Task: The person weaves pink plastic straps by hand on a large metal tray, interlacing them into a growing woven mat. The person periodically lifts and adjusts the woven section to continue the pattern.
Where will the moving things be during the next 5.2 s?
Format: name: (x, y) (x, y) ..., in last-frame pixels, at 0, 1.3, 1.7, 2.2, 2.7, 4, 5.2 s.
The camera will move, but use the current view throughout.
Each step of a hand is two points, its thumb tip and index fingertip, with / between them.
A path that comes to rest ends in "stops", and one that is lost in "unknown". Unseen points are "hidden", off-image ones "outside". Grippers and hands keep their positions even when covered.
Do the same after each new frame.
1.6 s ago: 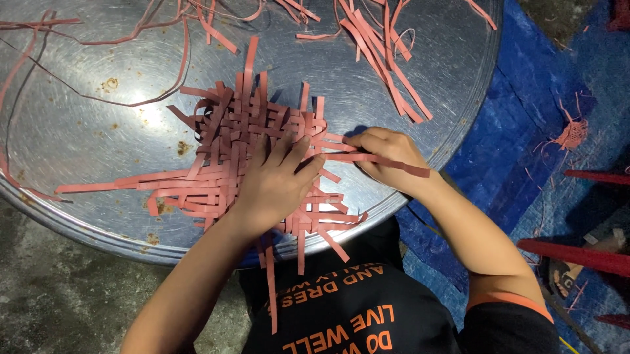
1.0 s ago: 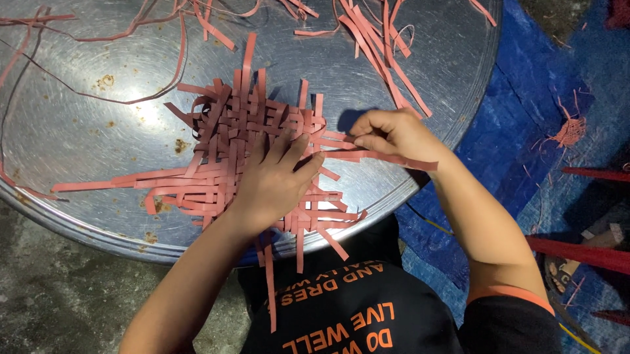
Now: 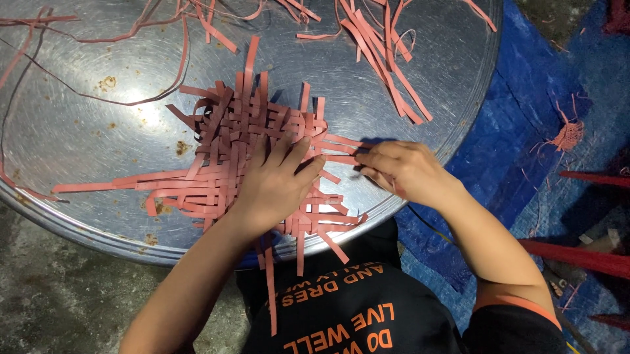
left hand: (313, 170)/(321, 158) (310, 155)/(307, 158) (327, 145)/(322, 146) (335, 156)/(330, 149) (336, 146)/(330, 149) (328, 153)/(326, 154) (327, 156)/(329, 155)
right hand: (362, 168)/(357, 161) (351, 184)/(348, 180) (354, 183)/(348, 180) (353, 185)/(346, 183) (355, 185)/(348, 182) (360, 160)/(356, 155) (371, 151)/(367, 139)

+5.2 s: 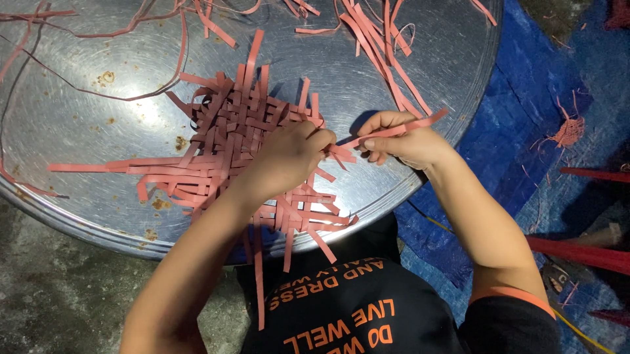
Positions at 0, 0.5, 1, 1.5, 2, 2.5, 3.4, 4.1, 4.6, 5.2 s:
pink woven strap mat: (252, 155) (249, 152) (243, 148) (241, 146) (249, 147) (254, 144) (295, 62) (297, 63) (310, 63) (323, 66)
left hand: (322, 151)/(323, 151) (313, 137)/(323, 143) (302, 132)/(316, 139) (298, 126)/(310, 136) (334, 160)/(299, 183) (322, 170)/(308, 186) (334, 154)/(339, 145) (294, 179)/(304, 161) (302, 175)/(299, 158) (272, 150)/(282, 134)
right hand: (365, 146)/(362, 135) (350, 154)/(353, 147) (357, 165)/(361, 164) (359, 143)/(364, 149) unknown

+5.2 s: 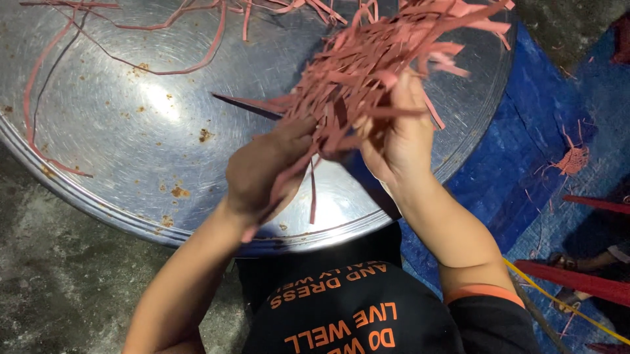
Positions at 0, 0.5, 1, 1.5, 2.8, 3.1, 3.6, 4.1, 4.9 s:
pink woven strap mat: (359, 79) (315, 57) (343, 71) (347, 81) (358, 89) (360, 88) (368, 98) (371, 103) (385, 106)
left hand: (302, 154)/(312, 139) (263, 118)/(284, 107) (308, 123)/(306, 96) (304, 155)/(299, 158) (279, 164)/(281, 157) (320, 139)/(314, 136) (327, 148)/(314, 155) (329, 153)/(312, 158) (328, 142)/(319, 139)
right hand: (404, 73)/(393, 87) (481, 108)/(419, 118) (383, 94)/(379, 111) (376, 83)/(374, 104) (381, 92)/(372, 106) (376, 104)/(369, 117) (385, 95)/(401, 85) (381, 66)/(390, 59) outside

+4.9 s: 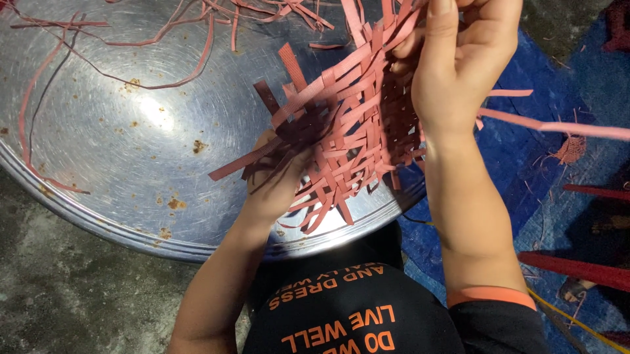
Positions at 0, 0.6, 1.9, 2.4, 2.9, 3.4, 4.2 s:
pink woven strap mat: (359, 108) (354, 109) (317, 83) (305, 78) (324, 65) (325, 54) (325, 60)
left hand: (310, 146)/(301, 144) (300, 138)/(307, 117) (270, 127)/(278, 113) (256, 126)/(260, 113) (269, 111)/(264, 90) (288, 104)/(286, 76) (290, 183)/(291, 140)
right hand: outside outside (408, 99)/(408, 102) (386, 124)/(383, 121) (391, 104)/(384, 101) (390, 91)/(382, 83) (397, 89)/(386, 71)

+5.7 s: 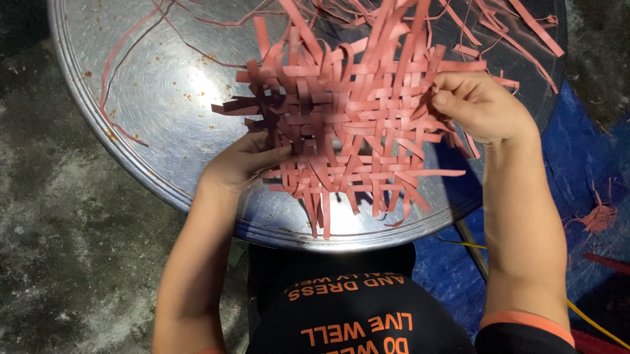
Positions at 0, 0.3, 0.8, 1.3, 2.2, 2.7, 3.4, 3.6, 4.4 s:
pink woven strap mat: (349, 118) (333, 112) (317, 100) (316, 101) (317, 96) (316, 96) (314, 93) (314, 92) (292, 70)
left hand: (288, 151)/(300, 145) (274, 147)/(277, 146) (261, 139)/(268, 129) (260, 138)/(267, 129) (262, 140)/(272, 132) (262, 139)/(271, 136) (261, 135)/(266, 136) (261, 137)/(270, 131) (251, 122)/(251, 104)
right hand: (434, 96)/(424, 102) (444, 97)/(425, 89) (437, 111)/(427, 107) (438, 111)/(427, 103) (438, 105)/(431, 103) (438, 105)/(430, 101) (438, 103)/(432, 97) (444, 92)/(441, 79) (437, 122)/(436, 124)

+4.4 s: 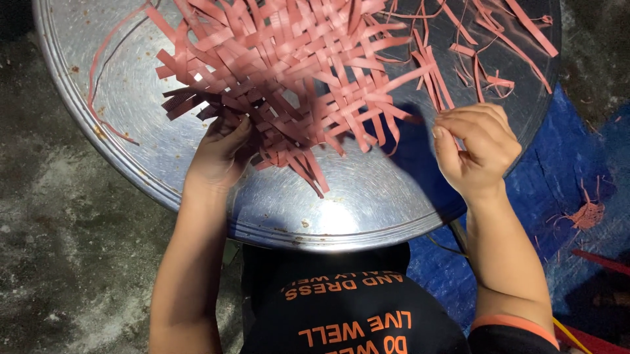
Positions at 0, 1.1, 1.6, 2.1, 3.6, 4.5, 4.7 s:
pink woven strap mat: (290, 69) (300, 68) (301, 70) (276, 53) (299, 52) (366, 66) (364, 72)
left hand: (249, 121)/(248, 103) (278, 118)/(280, 119) (280, 121)/(289, 118) (271, 104)/(287, 107) (316, 109)/(331, 111) (342, 140)/(347, 122) (343, 136)/(351, 119)
right hand: (440, 124)/(438, 126) (342, 164)/(337, 155) (345, 156)/(344, 152) (355, 149)/(352, 147) (415, 131)/(406, 127) (406, 143)/(416, 132) (409, 150)/(420, 141)

